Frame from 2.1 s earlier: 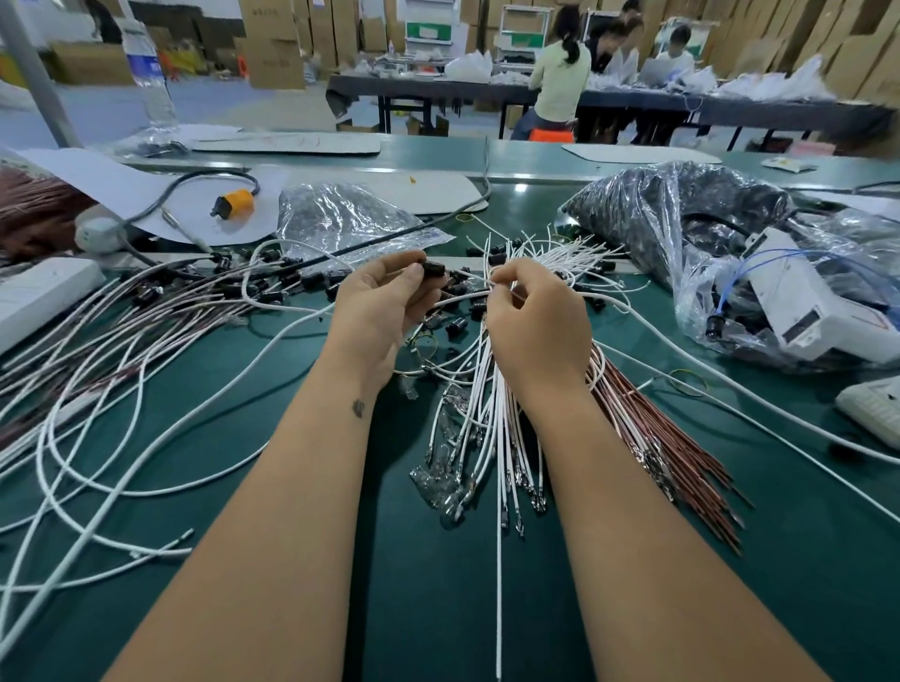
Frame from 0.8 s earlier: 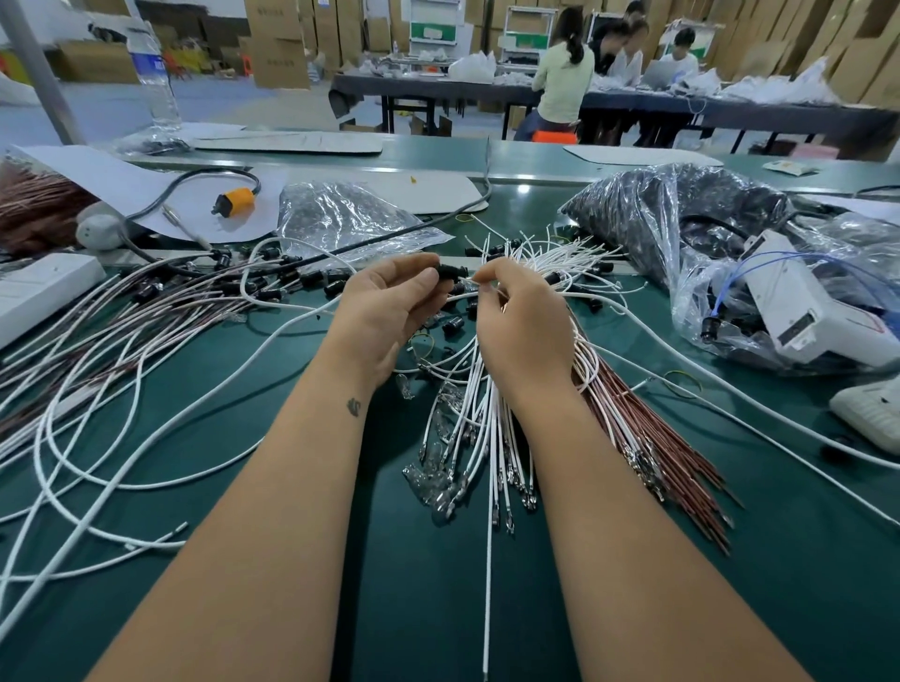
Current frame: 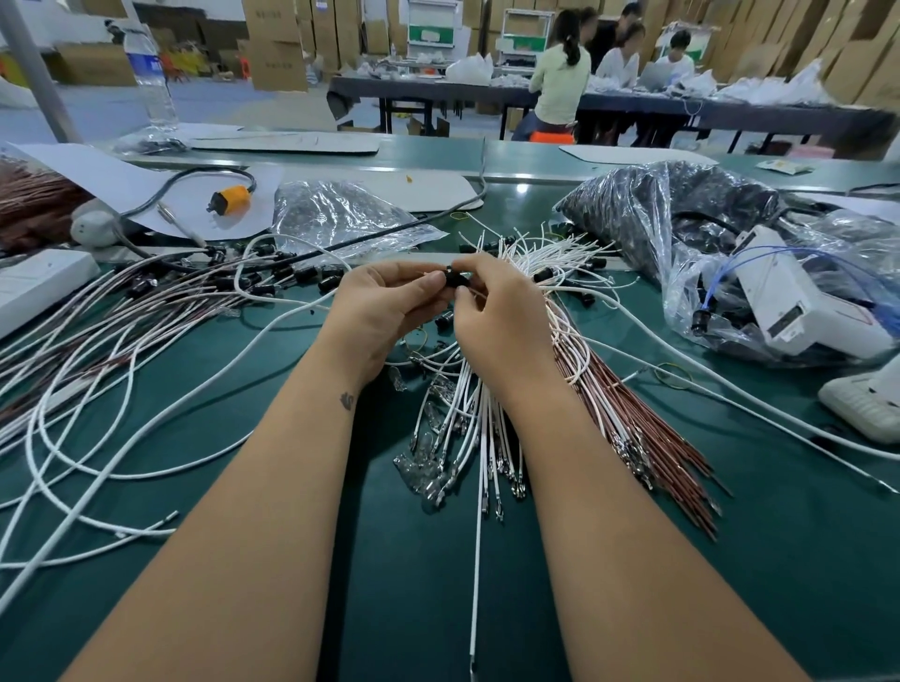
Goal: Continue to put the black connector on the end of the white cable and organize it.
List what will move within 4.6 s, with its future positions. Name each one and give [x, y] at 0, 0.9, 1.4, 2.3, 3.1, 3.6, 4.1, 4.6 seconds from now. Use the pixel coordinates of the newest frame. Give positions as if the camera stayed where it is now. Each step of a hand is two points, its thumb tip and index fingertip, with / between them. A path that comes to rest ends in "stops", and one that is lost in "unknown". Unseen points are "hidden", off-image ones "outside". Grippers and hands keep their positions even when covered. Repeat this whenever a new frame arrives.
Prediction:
small black connector: [456, 277] [484, 271] [489, 273] [449, 280] [446, 272] [455, 270] [450, 265] [458, 265]
white cable with metal terminal: [661, 373] [416, 301] [302, 244] [198, 340] [211, 345] stops
left hand: [442, 280]/[447, 273] [300, 240]/[256, 204] [339, 276]/[349, 275] [429, 281]/[442, 289] [427, 272]/[434, 269] [437, 275]/[444, 273] [433, 271]/[440, 269] [445, 273]/[448, 274]
right hand: [464, 288]/[448, 262] [491, 265]/[488, 272] [500, 273]/[490, 276] [467, 279]/[462, 272] [479, 264]/[474, 262] [484, 263]/[474, 258] [469, 260]/[466, 252] [483, 250]/[470, 253]

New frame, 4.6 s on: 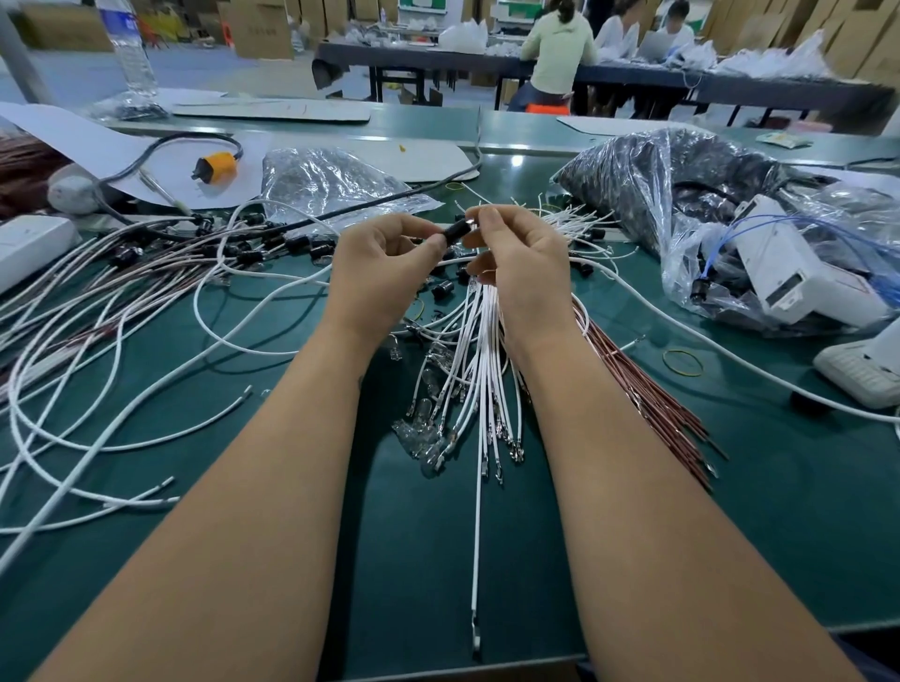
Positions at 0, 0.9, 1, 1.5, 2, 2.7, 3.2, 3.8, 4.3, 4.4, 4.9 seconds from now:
small black connector: [456, 231] [471, 236] [471, 241] [477, 260] [476, 262] [366, 191] [413, 247] [426, 246] [438, 255] stops
white cable with metal terminal: [198, 318] [204, 307] [203, 305] [201, 303] [201, 304] [189, 322] stops
brown cable with metal terminal: hidden hidden [583, 353] [593, 395] [600, 396] [579, 336] [585, 341] [613, 364] stops
left hand: [442, 240]/[445, 241] [455, 237]/[455, 237] [457, 241]/[457, 242] [463, 254]/[465, 261] [463, 254]/[463, 263] [350, 197]/[358, 202] [403, 236]/[403, 247] [411, 242]/[412, 249] [425, 248]/[426, 257] stops
right hand: [481, 215]/[468, 218] [516, 225]/[505, 239] [571, 251]/[549, 249] [584, 306]/[581, 320] [638, 247]/[631, 251] [445, 243]/[453, 250] [432, 266]/[425, 244] [489, 240]/[477, 238] [485, 244]/[474, 246] [490, 243]/[479, 243] [496, 243]/[483, 243]

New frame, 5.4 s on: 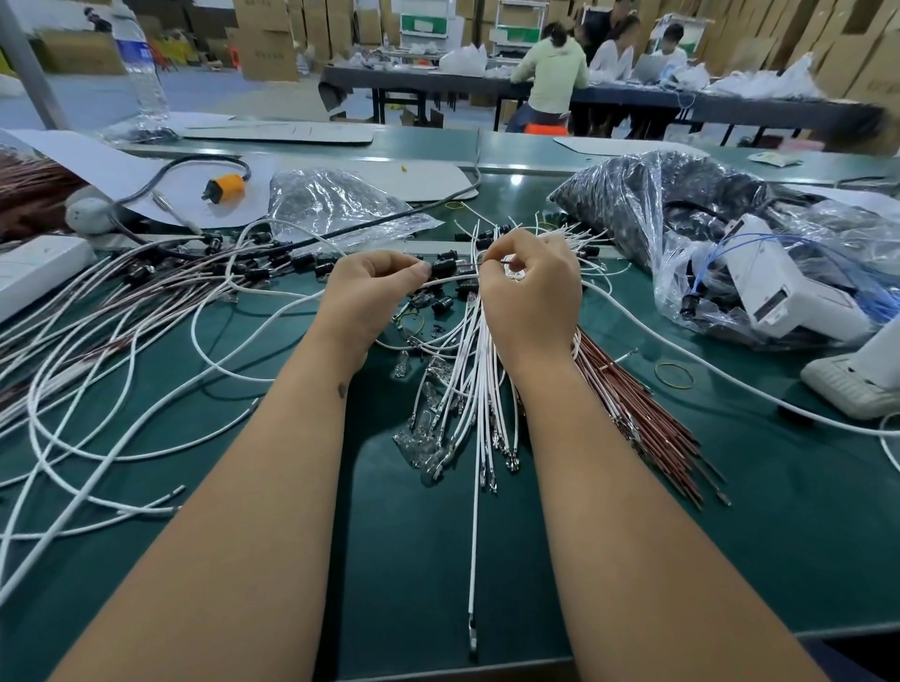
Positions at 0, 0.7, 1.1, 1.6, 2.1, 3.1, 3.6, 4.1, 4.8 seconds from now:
small black connector: [443, 269] [453, 272] [484, 265] [464, 266] [440, 262] [446, 269] [451, 269] [453, 263] [448, 260]
white cable with metal terminal: [194, 335] [197, 337] [207, 322] [201, 332] [179, 339] stops
brown cable with metal terminal: [607, 373] [570, 331] [386, 262] [324, 295] [307, 311] [315, 365] [304, 373] [299, 374] [300, 365]
left hand: [429, 263]/[428, 273] [434, 280]/[442, 274] [343, 267]/[347, 258] [383, 258]/[390, 260] [419, 268]/[423, 282] [430, 276]/[432, 290] [436, 278]/[443, 282] [440, 277]/[443, 281] [438, 267]/[439, 277]
right hand: [494, 260]/[481, 264] [482, 279]/[459, 247] [489, 264]/[483, 257] [464, 267]/[459, 256] [460, 270]/[460, 258] [471, 259]/[467, 259] [475, 260]/[469, 256] [475, 261]/[469, 252] [467, 273]/[455, 267]

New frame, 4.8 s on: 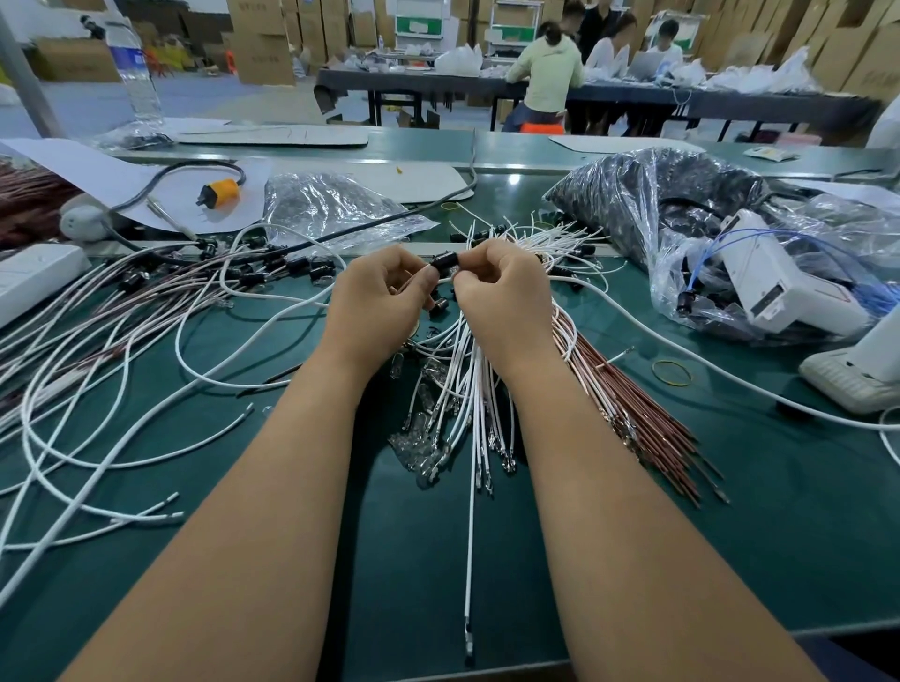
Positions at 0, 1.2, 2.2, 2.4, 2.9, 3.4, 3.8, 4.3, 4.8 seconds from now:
small black connector: [443, 262] [399, 252] [439, 272] [438, 272] [437, 272] [437, 275] [438, 276] [438, 283] [431, 273]
white cable with metal terminal: [177, 347] [135, 362] stops
brown cable with metal terminal: [295, 370] [273, 385] [287, 371] stops
left hand: [432, 269]/[434, 279] [394, 265]/[401, 276] [425, 277]/[435, 279] [423, 276]/[432, 286] [425, 278]/[430, 284] [425, 278]/[429, 285] [424, 281]/[430, 286] [426, 288]/[433, 292] [414, 277]/[428, 283]
right hand: [462, 274]/[450, 269] [416, 293]/[405, 298] [473, 251]/[467, 256] [464, 253]/[459, 258] [461, 265]/[455, 267] [459, 268]/[454, 272] [458, 267]/[456, 276] [459, 268]/[456, 281] [450, 259]/[453, 263]

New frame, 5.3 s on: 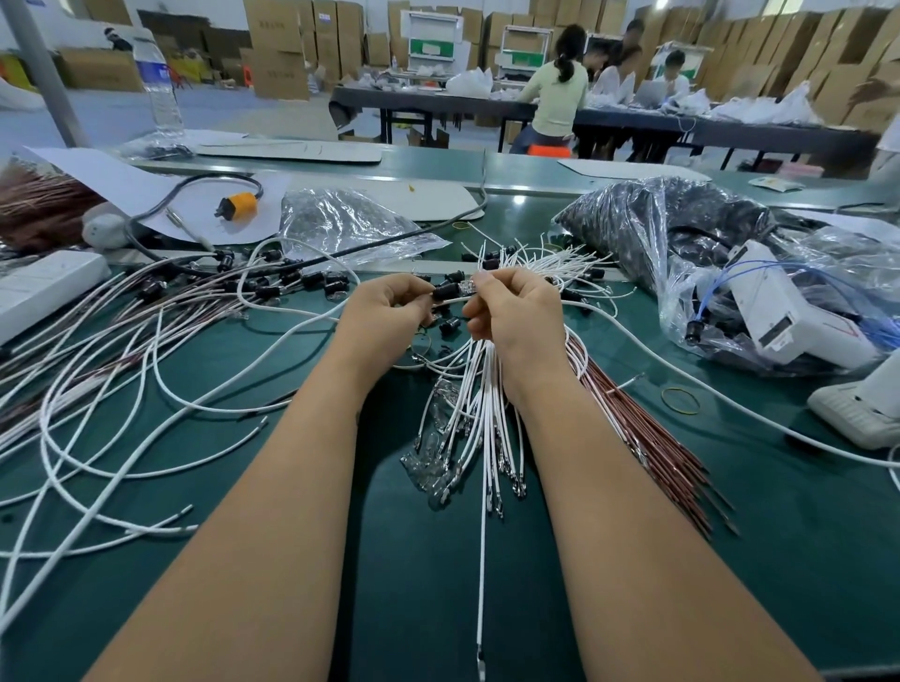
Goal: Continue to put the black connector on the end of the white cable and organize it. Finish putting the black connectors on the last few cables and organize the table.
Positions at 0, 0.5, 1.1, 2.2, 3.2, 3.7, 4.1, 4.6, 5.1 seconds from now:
small black connector: [446, 291] [455, 295] [452, 298] [590, 265] hidden hidden hidden hidden hidden
white cable with metal terminal: [155, 366] [156, 365] [159, 367] [312, 336] [104, 350] hidden hidden hidden hidden
brown cable with metal terminal: [301, 388] [300, 389] [290, 391] [359, 322] [92, 337] hidden hidden hidden hidden
white cable with metal terminal: hidden hidden hidden hidden [487, 380] [505, 388] [523, 363] [612, 338] [651, 350]
left hand: [426, 296]/[443, 298] [445, 296]/[449, 304] [446, 304]/[447, 310] [452, 288]/[450, 303] [331, 241]/[352, 248] [432, 306]/[449, 297] [459, 269]/[486, 263] [451, 281]/[464, 269] [434, 285]/[437, 302]
right hand: [479, 275]/[472, 285] [472, 282]/[472, 288] [466, 290]/[467, 302] [605, 279]/[612, 274] [470, 326]/[511, 316] [523, 333]/[519, 336] [497, 260]/[487, 263] [552, 278]/[539, 228] [492, 278]/[479, 279]

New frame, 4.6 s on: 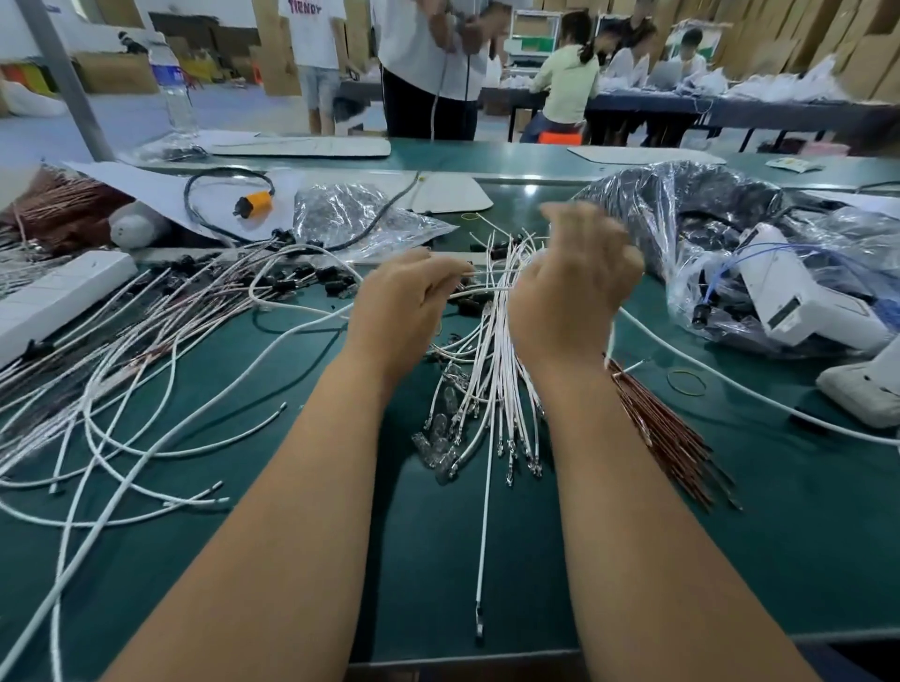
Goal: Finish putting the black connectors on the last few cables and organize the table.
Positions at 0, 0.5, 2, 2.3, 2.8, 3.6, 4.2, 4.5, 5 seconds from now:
white cable with metal terminal: [613, 323] [653, 334] [665, 350] [665, 348] [666, 348] [657, 346] [615, 315] [460, 288] [390, 270]
small black connector: hidden hidden [462, 291] [447, 278] [449, 280] [465, 287] [481, 288] [488, 278] [500, 279]
left hand: [455, 271]/[469, 259] [439, 275]/[443, 291] [467, 288]/[459, 293] [449, 286]/[434, 267] [447, 287]/[443, 272] [452, 290]/[455, 271] [405, 281]/[419, 267] [389, 265]/[416, 232] [360, 282]/[379, 251]
right hand: [553, 265]/[541, 217] [496, 267]/[483, 269] [506, 277]/[491, 259] [502, 281]/[486, 271] [494, 285]/[479, 279] [484, 284]/[475, 275] [504, 292]/[491, 278] [508, 285]/[496, 270] [522, 290]/[511, 275]

